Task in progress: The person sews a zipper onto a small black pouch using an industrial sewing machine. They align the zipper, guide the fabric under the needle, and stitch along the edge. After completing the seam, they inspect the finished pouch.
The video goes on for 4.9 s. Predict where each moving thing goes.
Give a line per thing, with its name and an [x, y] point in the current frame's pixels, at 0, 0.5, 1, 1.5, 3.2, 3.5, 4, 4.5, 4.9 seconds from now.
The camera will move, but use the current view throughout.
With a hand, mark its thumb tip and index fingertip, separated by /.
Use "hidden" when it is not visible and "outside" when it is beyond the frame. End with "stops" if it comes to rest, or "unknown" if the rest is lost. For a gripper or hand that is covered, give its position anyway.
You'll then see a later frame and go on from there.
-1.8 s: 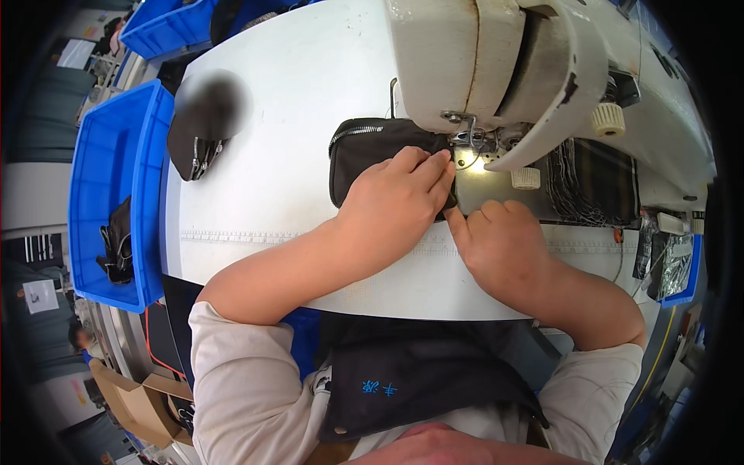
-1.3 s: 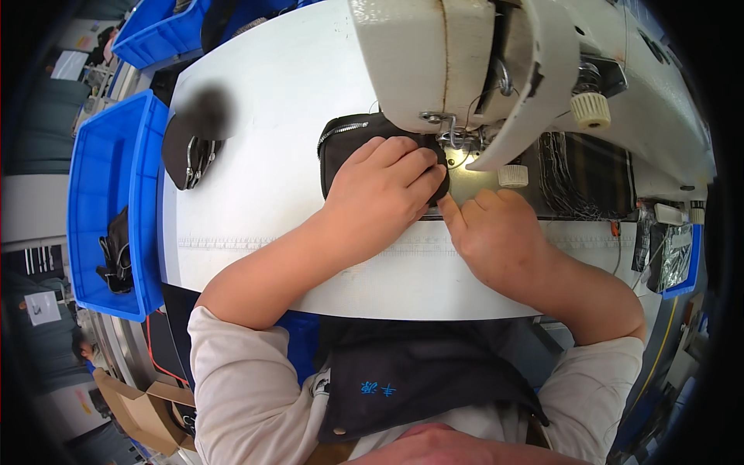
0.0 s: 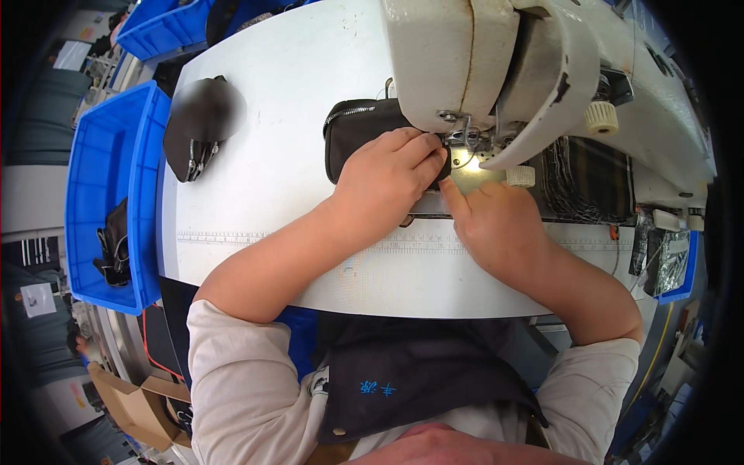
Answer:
black zippered pouch: [381, 144] [382, 137] [382, 137] [379, 131] [376, 124] [373, 121] [376, 140] stops
left hand: [422, 180]/[440, 153] [425, 184]/[433, 164] [417, 173]/[429, 163] [416, 165]/[428, 156] [425, 151]/[429, 142] [420, 154]/[421, 141] [422, 178]/[421, 161] [406, 172]/[416, 149] [412, 164]/[420, 151]
right hand: [466, 213]/[452, 184] [466, 211]/[451, 185] [463, 220]/[438, 187] [464, 206]/[441, 177] [463, 191]/[443, 158] [460, 188]/[444, 157] [459, 194]/[443, 166] [455, 194]/[432, 160] [451, 195]/[436, 174]

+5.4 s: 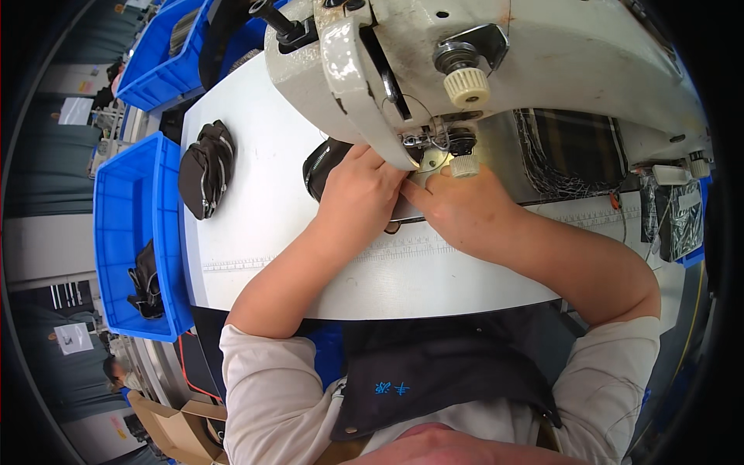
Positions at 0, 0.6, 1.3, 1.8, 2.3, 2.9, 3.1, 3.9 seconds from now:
black zippered pouch: [351, 165] [352, 155] [355, 148] [353, 149] [355, 155] [359, 164] [359, 164] [361, 169]
left hand: [400, 173]/[408, 164] [389, 184]/[413, 167] [394, 181]/[407, 169] [393, 179]/[410, 162] [395, 191]/[411, 161] [402, 197]/[412, 161] [395, 200]/[409, 159] [385, 206]/[405, 169]
right hand: [431, 207]/[421, 191] [444, 190]/[436, 179] [452, 184]/[442, 170] [456, 184]/[446, 175] [459, 180]/[446, 170] [456, 182]/[440, 166] [445, 197]/[425, 176] [412, 260]/[400, 214]

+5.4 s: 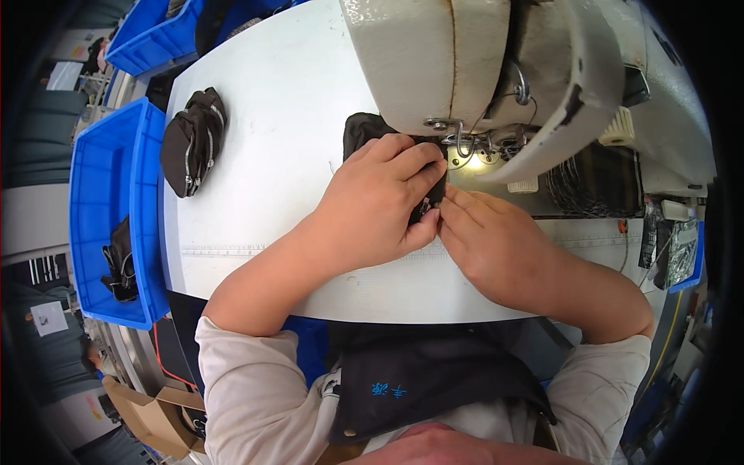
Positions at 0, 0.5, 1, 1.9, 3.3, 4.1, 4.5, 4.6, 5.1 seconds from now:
black zippered pouch: [393, 170] [395, 171] [394, 168] [396, 176] [393, 147] [393, 149] [394, 145] stops
left hand: [426, 212]/[442, 165] [434, 206]/[440, 160] [414, 224]/[445, 161] [410, 217]/[435, 187] [412, 186]/[433, 148] [422, 180]/[438, 165] [420, 196]/[430, 180] [421, 196]/[431, 181] [426, 194]/[433, 181]
right hand: [461, 247]/[448, 217] [458, 239]/[450, 215] [458, 241]/[441, 206] [454, 265]/[444, 228] [455, 218]/[433, 184] [454, 229]/[441, 200] [454, 232]/[442, 206] stops

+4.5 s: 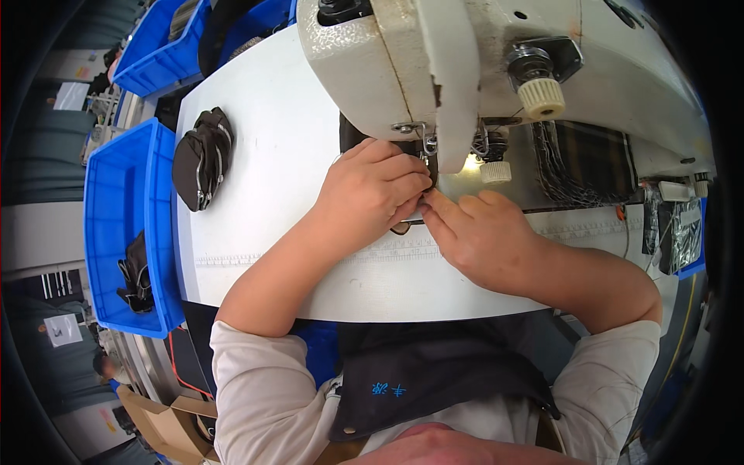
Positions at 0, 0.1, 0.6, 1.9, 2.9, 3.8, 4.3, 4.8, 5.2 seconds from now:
black zippered pouch: [386, 153] [384, 152] [384, 150] [379, 141] [373, 142] [372, 159] [373, 155] [374, 149] [373, 143]
left hand: [414, 200]/[422, 184] [415, 200]/[423, 184] [419, 197]/[424, 184] [412, 181]/[425, 167] [381, 187]/[395, 156] [397, 186]/[410, 162] [414, 173]/[420, 160] [410, 179]/[424, 165] [409, 184]/[427, 165]
right hand: [450, 232]/[435, 208] [450, 233]/[435, 207] [453, 229]/[439, 208] [441, 226]/[425, 198] [429, 246]/[410, 207] [426, 248]/[415, 209] stops

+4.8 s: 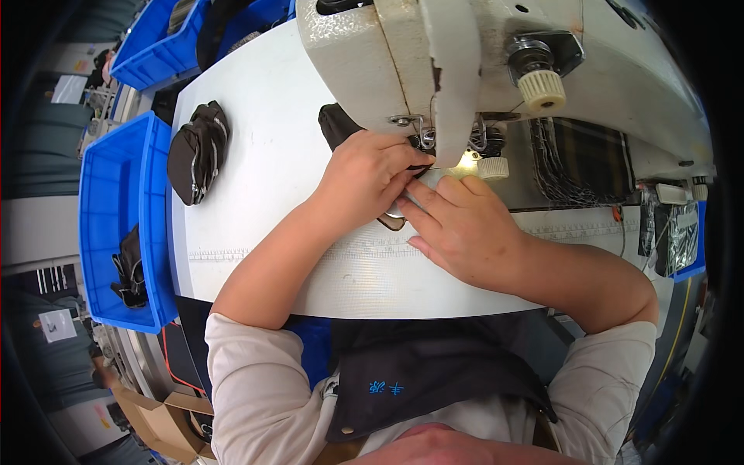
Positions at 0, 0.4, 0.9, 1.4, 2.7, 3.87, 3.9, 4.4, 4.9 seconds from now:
black zippered pouch: [372, 144] [371, 138] [366, 134] [367, 136] [368, 155] [370, 165] stops
left hand: [407, 175]/[422, 162] [406, 180]/[424, 161] [410, 174]/[427, 155] [399, 174]/[415, 160] [406, 192]/[418, 175] [406, 206]/[415, 186] [406, 205]/[416, 185] [410, 204]/[418, 187] [412, 209]/[420, 188]
right hand: [418, 244]/[410, 205] [419, 246]/[409, 207] [424, 237]/[415, 200] [425, 237]/[417, 201] [454, 215]/[428, 185] [448, 233]/[429, 208] [447, 232]/[428, 209] [449, 230]/[435, 212] [457, 233]/[439, 211]

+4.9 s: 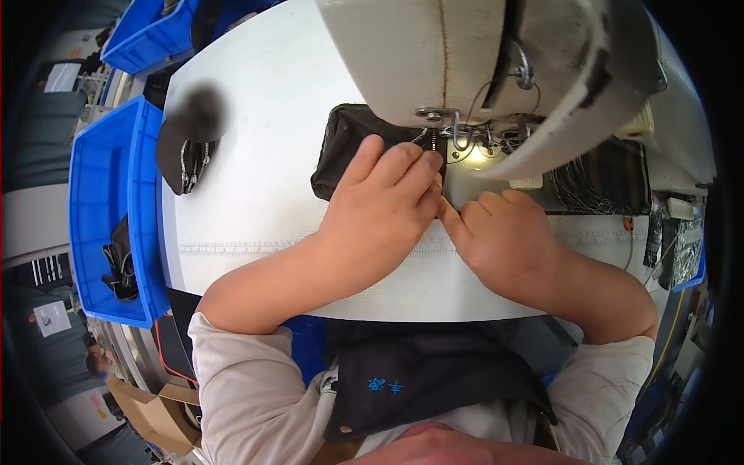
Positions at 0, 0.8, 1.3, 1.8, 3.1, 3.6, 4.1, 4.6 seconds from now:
black zippered pouch: [377, 158] [374, 148] [375, 146] [377, 152] [377, 139] [376, 138] [372, 144] [374, 144]
left hand: [418, 206]/[428, 184] [427, 177]/[431, 162] [421, 187]/[437, 163] [425, 188]/[439, 163] [407, 169]/[411, 154] [405, 165]/[422, 136] [417, 166]/[426, 154] [419, 165]/[430, 153]
right hand: [465, 233]/[447, 209] [473, 201]/[452, 172] [469, 212]/[444, 181] [473, 214]/[448, 180] [460, 200]/[440, 168] [465, 189]/[440, 159] [463, 198]/[438, 168] [462, 198]/[438, 171]

